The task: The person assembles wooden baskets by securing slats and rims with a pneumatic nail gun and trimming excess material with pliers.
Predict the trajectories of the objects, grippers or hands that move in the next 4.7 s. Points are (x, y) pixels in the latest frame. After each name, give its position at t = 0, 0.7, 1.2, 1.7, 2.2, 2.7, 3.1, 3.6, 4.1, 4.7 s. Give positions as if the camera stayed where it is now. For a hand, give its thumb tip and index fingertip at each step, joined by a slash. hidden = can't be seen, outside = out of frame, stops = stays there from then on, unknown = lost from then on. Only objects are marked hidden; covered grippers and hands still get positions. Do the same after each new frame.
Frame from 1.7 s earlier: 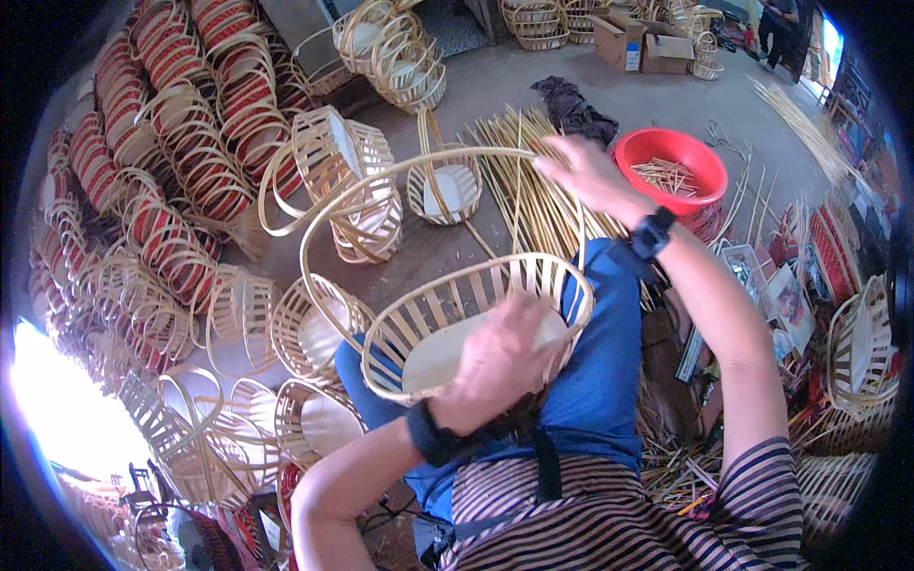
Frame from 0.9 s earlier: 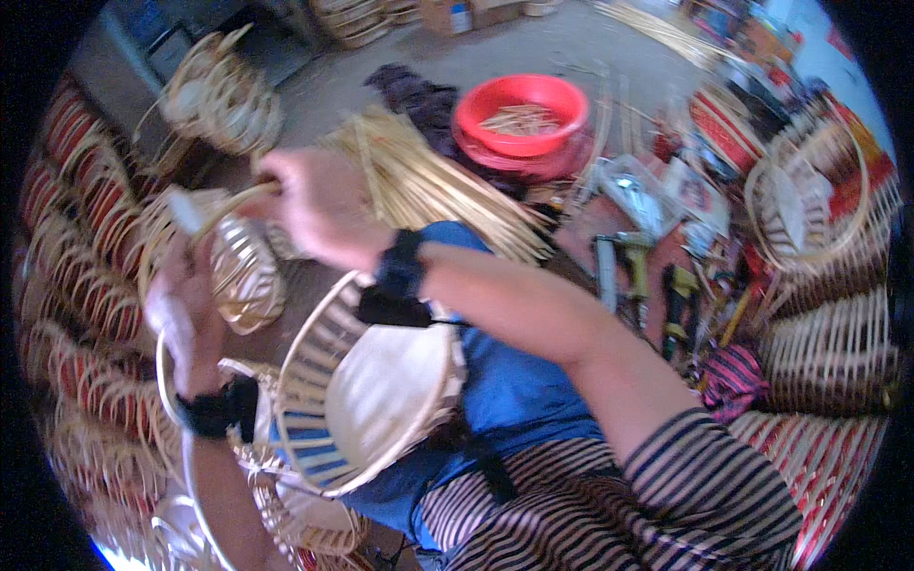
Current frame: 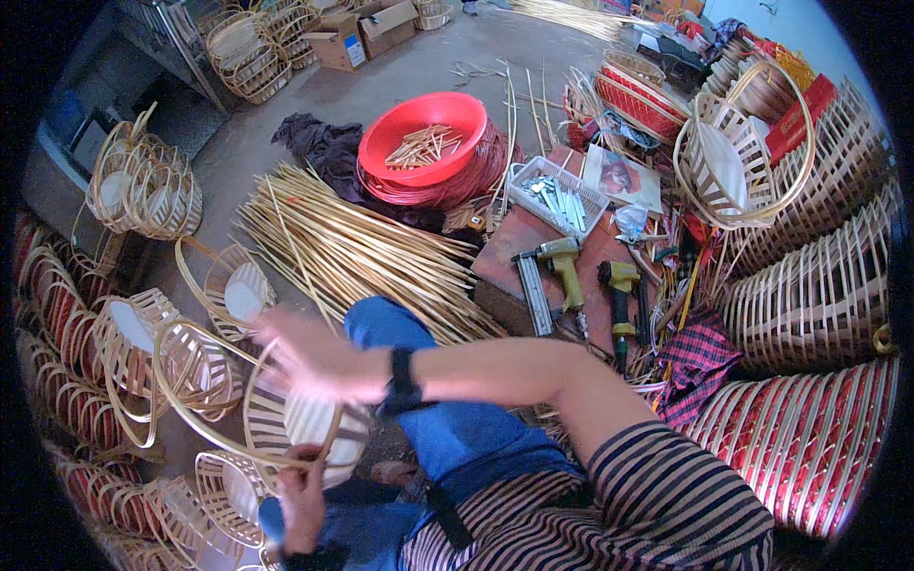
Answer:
oval slatted wooden basket with handle: (303, 414) (334, 488) (340, 499) (341, 499) (345, 478) (355, 454) (377, 412) (358, 386) (354, 411) (341, 426)
yellow nail gun with black magazine: (623, 300) (623, 300) (623, 300) (623, 300) (623, 300) (623, 300) (631, 291) (638, 282) (643, 276) (660, 259)
long bamboo strip: hidden hidden hidden hidden (393, 295) (419, 237) (187, 350) (179, 249) (182, 342) (244, 363)
white plastic tray of nail strips: (557, 198) (578, 196) (595, 202) stops
left hand: (328, 455)/(326, 445) (282, 532)/(281, 520) (276, 543)/(279, 536) (281, 554)/(289, 555) (300, 540)/(302, 526) (316, 449)/(324, 451) (329, 367)/(336, 379) (380, 359)/(315, 313) (360, 440)/(280, 375) (369, 419)/(279, 358)
right hand: (283, 365)/(273, 326) (601, 211)/(596, 207) (492, 272)/(491, 263) (442, 366)/(447, 355) (465, 328)/(464, 341) (587, 344)/(593, 357) (408, 410)/(407, 413) (400, 361)/(403, 372) (639, 293)/(659, 271) (639, 255)/(648, 248)

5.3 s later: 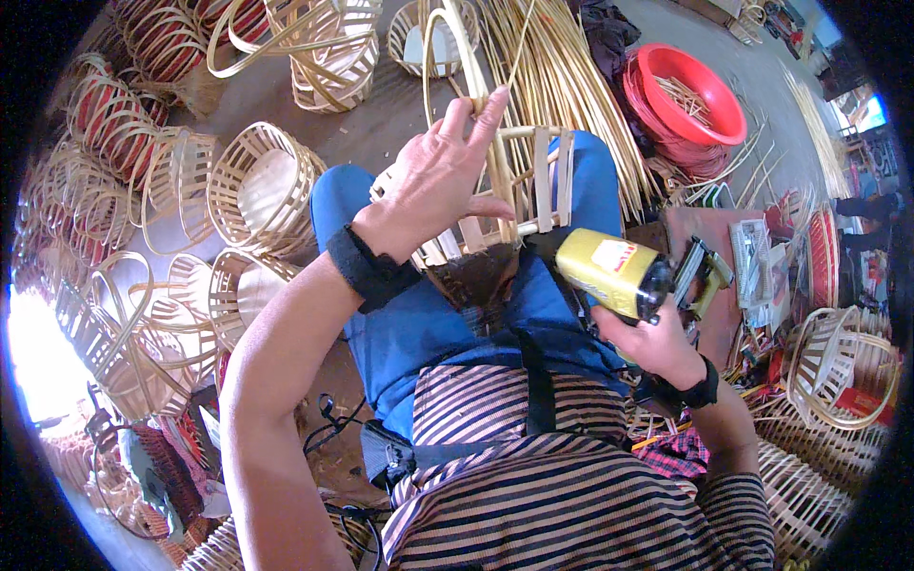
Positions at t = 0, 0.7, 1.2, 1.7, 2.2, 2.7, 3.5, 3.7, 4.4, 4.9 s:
oval slatted wooden basket with handle: (486, 193) (488, 195) (497, 207) (487, 208) (418, 203) (438, 172) (545, 148) (529, 143) (592, 119) (527, 112)
yellow nail gun with black magazine: (607, 274) (609, 263) (617, 191) (652, 203) (713, 325) (717, 340) stops
olive nail gun with silver magazine: (703, 278) (703, 278) (703, 278) (703, 278) (703, 278) (682, 270) (747, 244) (717, 200) (637, 159) (725, 203)
long bamboo strip: (471, 71) (483, 69) (496, 48) (483, 52) (304, 26) (241, 10) (258, 55) (264, 70) (262, 90) outside
left hand: (516, 205)/(512, 79) (527, 175)/(511, 63) (506, 52)/(530, 72) (494, 54)/(505, 57) outside (306, 21)/(308, 10) (430, 8)/(427, 2) (439, 23)/(437, 15) (443, 34)/(446, 22) outside
right hand: (609, 308)/(604, 276) (605, 296)/(600, 266) (608, 231)/(600, 192) (639, 246)/(632, 207) (700, 336)/(726, 318) (686, 297)/(707, 296) (705, 244)/(703, 238) (650, 213)/(641, 181) (568, 168)/(553, 129) (679, 208)/(668, 192)

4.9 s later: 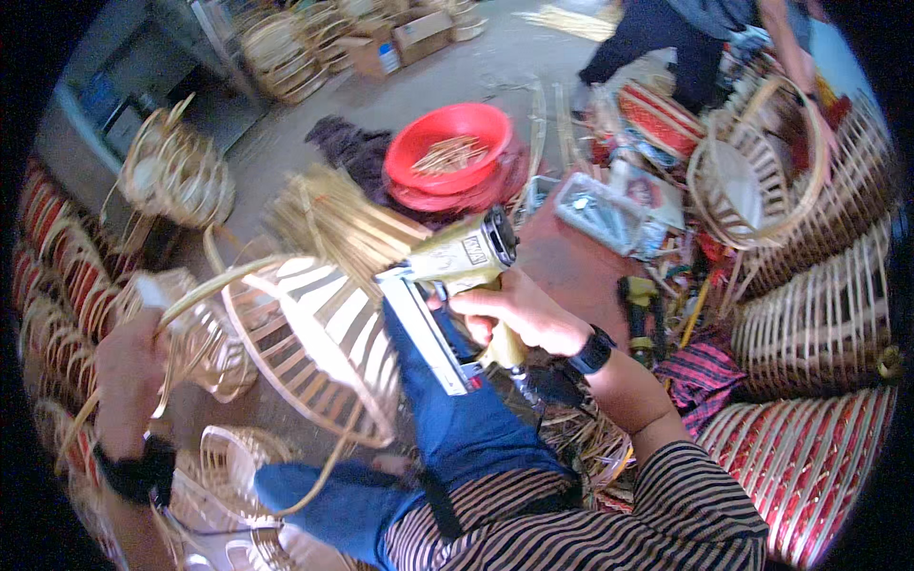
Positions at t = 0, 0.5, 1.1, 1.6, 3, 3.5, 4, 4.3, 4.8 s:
oval slatted wooden basket with handle: (317, 343) (338, 396) (327, 416) (324, 412) (322, 446) (318, 444) (319, 444) (317, 447) (313, 450)
olive nail gun with silver magazine: (454, 283) (544, 281) (511, 311) (511, 311) (511, 311) (511, 311) (582, 283) (540, 275) (358, 365)
long bamboo strip: (160, 321) (198, 325) (122, 330) (198, 369) (218, 411) (226, 396) (226, 398) (227, 387) (229, 386)
left hand: (187, 343)/(183, 332) (223, 328)/(219, 325) (192, 326)/(171, 318) (210, 360)/(199, 338) (218, 412)/(202, 376) (236, 410)/(219, 375) (231, 401)/(217, 372) (233, 387)/(220, 364) (235, 380)/(225, 366)
right hand: (455, 305)/(444, 298) (555, 270)/(563, 273) (267, 306)/(290, 298) (278, 310)/(292, 293) (282, 319)/(304, 299) (385, 279)/(387, 234) (589, 270)/(598, 258) (541, 273)/(546, 265) (394, 367)/(381, 350)

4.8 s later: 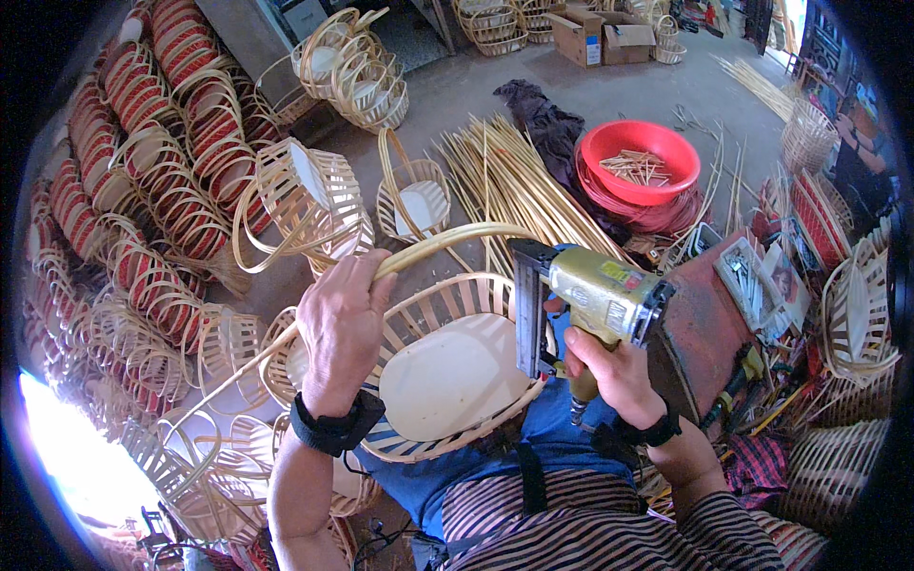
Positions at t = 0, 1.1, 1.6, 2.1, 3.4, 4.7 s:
oval slatted wooden basket with handle: (446, 368) (439, 376) (434, 376) (456, 368) (417, 382) (450, 395)
olive nail gun with silver magazine: (586, 303) (523, 338) (526, 302) (539, 280) (463, 361) (451, 395)
long bamboo strip: (386, 267) (373, 279) (372, 256) (364, 260) (344, 258) (349, 301)
left hand: (398, 265)/(392, 246) (403, 261)/(418, 193) (378, 263)/(385, 216) (373, 264)/(362, 229) (351, 263)/(344, 240) (335, 338)/(328, 315)
right hand: (576, 322)/(568, 302) (509, 374)/(506, 355) (520, 330)/(517, 298) (550, 300)/(534, 264) (502, 364)/(469, 313) (357, 310)/(365, 267)

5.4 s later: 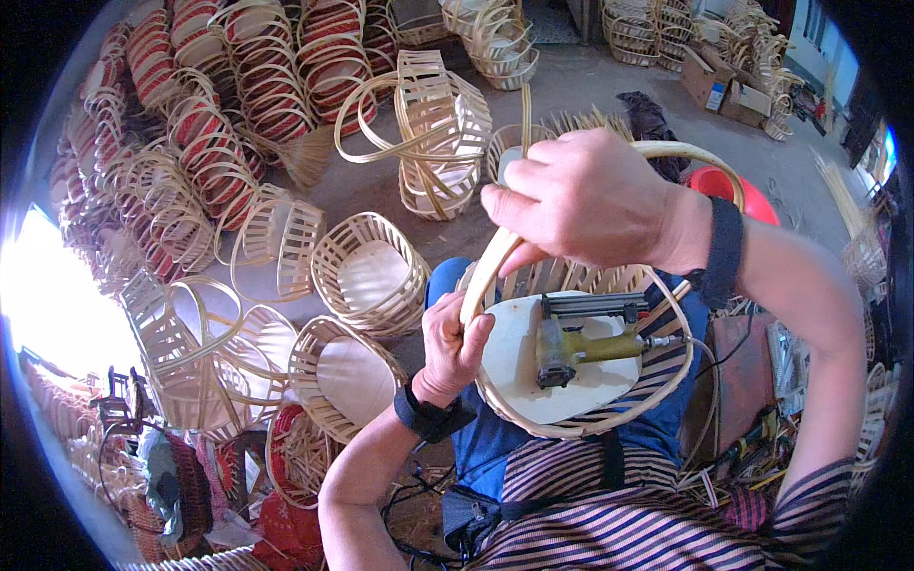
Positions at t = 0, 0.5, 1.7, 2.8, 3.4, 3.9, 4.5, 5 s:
oval slatted wooden basket with handle: (578, 350) (587, 346) (594, 330) (578, 353) (563, 322) (530, 281) (475, 346) (470, 360)
olive nail gun with silver magazine: (586, 338) (586, 338) (715, 258) (642, 330) (761, 294) (731, 382) (741, 379) (741, 379)
long bamboo strip: (521, 214) (551, 168) (622, 148) (620, 130) (586, 93) (519, 64) (439, 173) (424, 173)
left hand: (505, 312)/(486, 313) (492, 283)/(489, 291) (553, 250)/(540, 258) (574, 246)/(548, 248) (475, 271)/(471, 278) (456, 222)/(446, 249) (418, 310)/(401, 282) (401, 362)/(384, 334)
right hand: (524, 250)/(516, 185) (525, 256)/(505, 182) (696, 302)/(702, 264) (650, 360)/(649, 265) (751, 315)/(749, 289) (744, 373)/(737, 374) (722, 381)/(733, 371) (624, 359)/(628, 364)

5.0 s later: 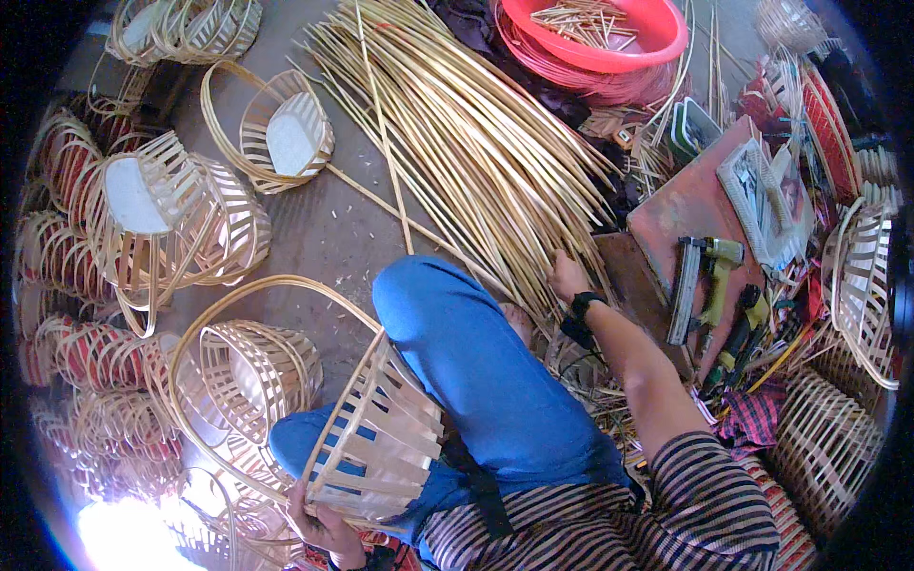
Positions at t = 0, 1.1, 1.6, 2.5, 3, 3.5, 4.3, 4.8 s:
oval slatted wooden basket with handle: (374, 428) (408, 379) (407, 384) (394, 368) (417, 369) (411, 372) stops
yellow nail gun with black magazine: (744, 328) (744, 328) (744, 328) (744, 328) (744, 283) (762, 259) (523, 442) (532, 455)
long bamboo strip: (203, 317) (235, 278) (234, 281) (205, 304) (236, 269) (240, 273) (245, 275) (251, 282)
long bamboo strip: hidden (378, 387) (287, 304) (235, 321) (292, 327) (295, 322) (321, 321) (320, 324)
left hand: (324, 493)/(300, 471) (380, 357)/(362, 333) (357, 345)/(324, 311) (367, 359)/(273, 327) (422, 380)/(363, 323) (428, 368)/(365, 314) (436, 362)/(369, 308) (436, 358)/(350, 305)
right hand: (552, 254)/(561, 253) (451, 540)/(460, 527) (441, 420)/(454, 406) (406, 414)/(424, 402) (742, 257)/(758, 245) (748, 248)/(755, 244) (560, 433)/(539, 420) (560, 441)/(535, 422)

